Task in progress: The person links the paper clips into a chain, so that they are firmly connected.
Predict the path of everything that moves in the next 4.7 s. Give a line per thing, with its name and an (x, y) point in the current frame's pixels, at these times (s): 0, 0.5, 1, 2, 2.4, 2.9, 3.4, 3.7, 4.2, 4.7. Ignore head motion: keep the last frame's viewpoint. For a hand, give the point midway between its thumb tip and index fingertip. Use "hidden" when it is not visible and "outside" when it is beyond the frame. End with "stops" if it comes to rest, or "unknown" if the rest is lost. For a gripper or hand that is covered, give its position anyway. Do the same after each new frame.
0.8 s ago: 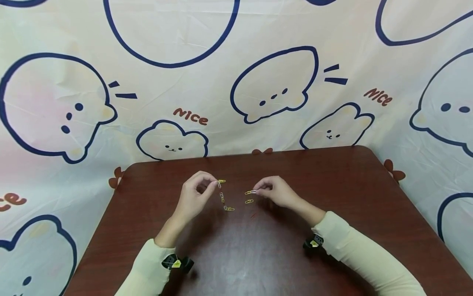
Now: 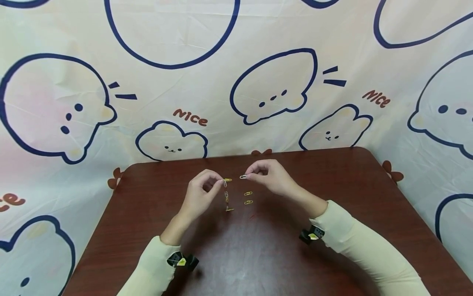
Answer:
multicolored paper clip chain: (227, 197) (228, 197) (230, 198) (236, 197) (234, 198) (230, 200) (218, 204) (213, 206) stops
white paper clip: (243, 177) (231, 177) (232, 178) (231, 177) (230, 181) (229, 181) (219, 181) (213, 185) stops
left hand: (218, 181) (220, 181) (220, 181) (219, 183) (222, 182) (220, 183) (208, 183) (204, 186) stops
right hand: (242, 177) (229, 178) (230, 177) (229, 177) (228, 180) (226, 180) (240, 187) (248, 201) (251, 215) (250, 216)

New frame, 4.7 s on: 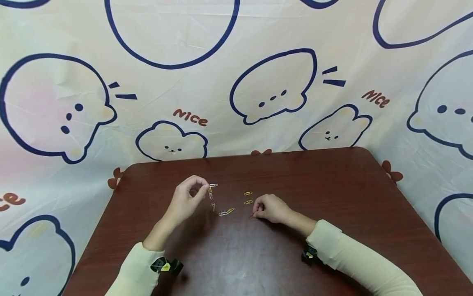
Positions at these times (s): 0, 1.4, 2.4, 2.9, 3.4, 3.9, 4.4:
red paper clip: hidden (241, 186) (224, 180) (223, 181) (223, 180) (226, 180) (227, 181)
right hand: (250, 215) (239, 186) (222, 181) stops

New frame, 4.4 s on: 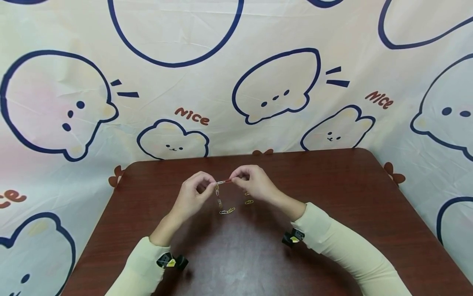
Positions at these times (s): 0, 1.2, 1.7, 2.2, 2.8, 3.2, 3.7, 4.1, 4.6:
white paper clip: (221, 183) (225, 186) (219, 186) (210, 185) stops
red paper clip: (228, 181) (225, 181) (222, 179) (212, 179) stops
yellow paper clip: (247, 194) (247, 194) (247, 194) (247, 194) (247, 194) (248, 194) (247, 193) (247, 192) (240, 186)
left hand: (211, 185) (218, 184) (211, 183) (202, 182) stops
right hand: (226, 181) (223, 180) (223, 179) (240, 178) (246, 191) (246, 193) (248, 194) (247, 192) (240, 185)

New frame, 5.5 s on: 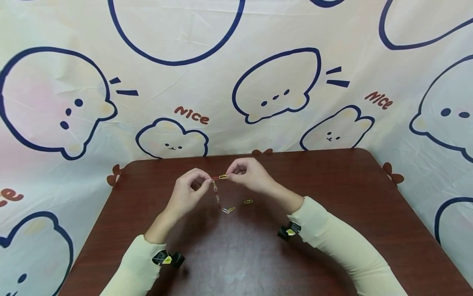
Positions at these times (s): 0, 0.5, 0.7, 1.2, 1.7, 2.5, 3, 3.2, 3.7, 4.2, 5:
red paper clip: (217, 178) (218, 179) (217, 179) (217, 180) (217, 179) (220, 181) (218, 181) (214, 181) (207, 179) stops
yellow paper clip: (223, 177) (218, 177) (220, 177) (223, 179) (223, 175) (221, 176) (219, 176) (218, 176) (210, 174) stops
left hand: (207, 181) (208, 182) (208, 183) (207, 181) (209, 184) (213, 179) (210, 179) (208, 179) (201, 178) stops
right hand: (222, 177) (218, 177) (220, 177) (222, 178) (221, 175) (219, 176) (217, 176) (222, 176) (243, 187) (246, 199) (246, 201)

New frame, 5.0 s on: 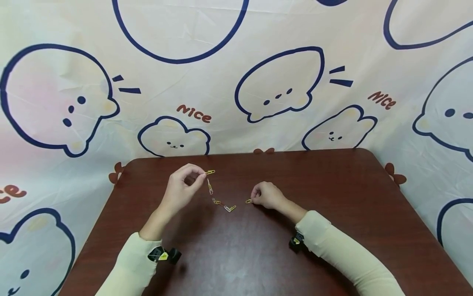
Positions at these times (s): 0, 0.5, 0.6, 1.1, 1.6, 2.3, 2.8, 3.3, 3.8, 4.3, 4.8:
multicolored paper clip chain: (212, 196) (213, 195) (213, 195) (213, 195) (216, 195) (218, 195) (220, 195) (220, 194) (222, 193) (231, 193) (229, 193)
yellow paper clip: (211, 172) (211, 172) (212, 172) (213, 173) (217, 174) (220, 176) (221, 175) (219, 174) (221, 174) (228, 177) (226, 178)
yellow paper clip: (249, 201) (250, 194) (250, 190) (246, 179) (236, 174) (222, 172) (222, 172) (227, 172) stops
left hand: (201, 175) (202, 175) (202, 175) (204, 176) (207, 177) (210, 178) (211, 178) (209, 177) (211, 179) (214, 178) (219, 174)
right hand: (248, 200) (249, 194) (248, 191) (244, 179) (234, 174) (221, 172) stops

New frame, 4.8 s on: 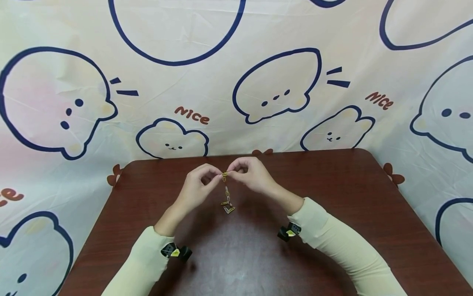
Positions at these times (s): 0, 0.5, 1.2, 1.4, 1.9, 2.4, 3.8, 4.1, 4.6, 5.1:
multicolored paper clip chain: (228, 195) (225, 193) (207, 197) (205, 200) (206, 201) (206, 202) (208, 202) (209, 203) (212, 205) (217, 204)
yellow paper clip: (225, 173) (221, 169) (196, 174) (191, 176) (190, 177) (192, 178) (194, 178) (194, 179) stops
left hand: (217, 176) (212, 171) (186, 177) (182, 179) (181, 181) (182, 181) (185, 182) (185, 182) (186, 182) (189, 183)
right hand: (223, 174) (226, 173) (229, 202) (228, 206) (227, 209) (229, 207) (235, 202) (236, 201) (237, 198) (237, 193)

